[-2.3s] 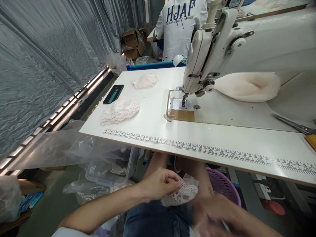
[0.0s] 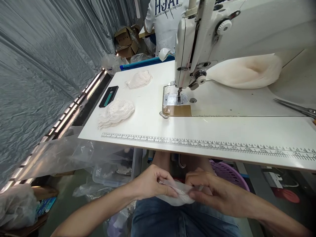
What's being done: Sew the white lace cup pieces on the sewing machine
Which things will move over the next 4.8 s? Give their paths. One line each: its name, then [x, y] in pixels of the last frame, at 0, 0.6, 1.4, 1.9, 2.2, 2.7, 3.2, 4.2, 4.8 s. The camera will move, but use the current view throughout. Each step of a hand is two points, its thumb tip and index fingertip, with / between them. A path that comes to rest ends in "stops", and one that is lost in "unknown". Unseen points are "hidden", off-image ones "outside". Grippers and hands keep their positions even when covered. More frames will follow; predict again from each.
white lace cup piece: [178, 194] [177, 195] [179, 195] [187, 198] [187, 199] [184, 198] [188, 199] [188, 199] [190, 203]
left hand: [183, 197]/[176, 192] [178, 198]/[176, 191] [179, 195]/[177, 191] [181, 203]/[180, 194] [184, 205]/[183, 197] [182, 203]/[183, 194] [181, 201]/[182, 192] [189, 202]/[182, 200] [190, 205]/[185, 201]
right hand: [189, 193]/[188, 195] [186, 201]/[193, 206] [191, 203]/[192, 205] [194, 200]/[200, 207] [193, 205]/[195, 206] [189, 204]/[197, 207] [191, 203]/[200, 207] [189, 205]/[198, 210] [200, 211]/[204, 217]

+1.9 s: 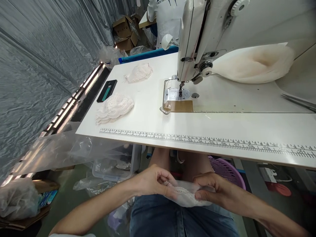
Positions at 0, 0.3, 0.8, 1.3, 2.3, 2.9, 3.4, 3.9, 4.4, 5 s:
white lace cup piece: [187, 194] [187, 195] [184, 195] [187, 195] [187, 195] [189, 199] [193, 203] [186, 197] [186, 196] [189, 198]
left hand: [180, 200]/[179, 190] [184, 201]/[182, 193] [181, 199]/[182, 190] [181, 197]/[181, 188] [189, 198]/[181, 196] [189, 201]/[184, 197] [192, 202]/[186, 199] [192, 203]/[186, 195] [184, 202]/[181, 187] [186, 198]/[186, 196]
right hand: [193, 196]/[199, 203] [193, 201]/[194, 202] [188, 200]/[196, 203] [191, 199]/[199, 203] [188, 201]/[197, 205] [199, 207]/[203, 212] [206, 214]/[208, 218] [191, 201]/[199, 207] [186, 197]/[194, 204] [190, 200]/[199, 209]

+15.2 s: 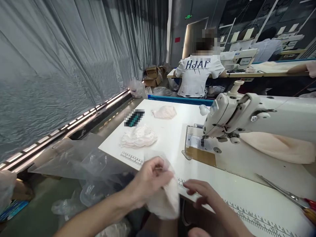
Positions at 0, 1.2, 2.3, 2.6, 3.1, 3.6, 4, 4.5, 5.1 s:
white lace cup piece: [164, 194] outside outside outside outside outside outside outside outside
left hand: [179, 173]/[167, 173] outside outside outside outside outside outside outside outside
right hand: [191, 228]/[186, 188] outside outside outside outside outside outside outside outside

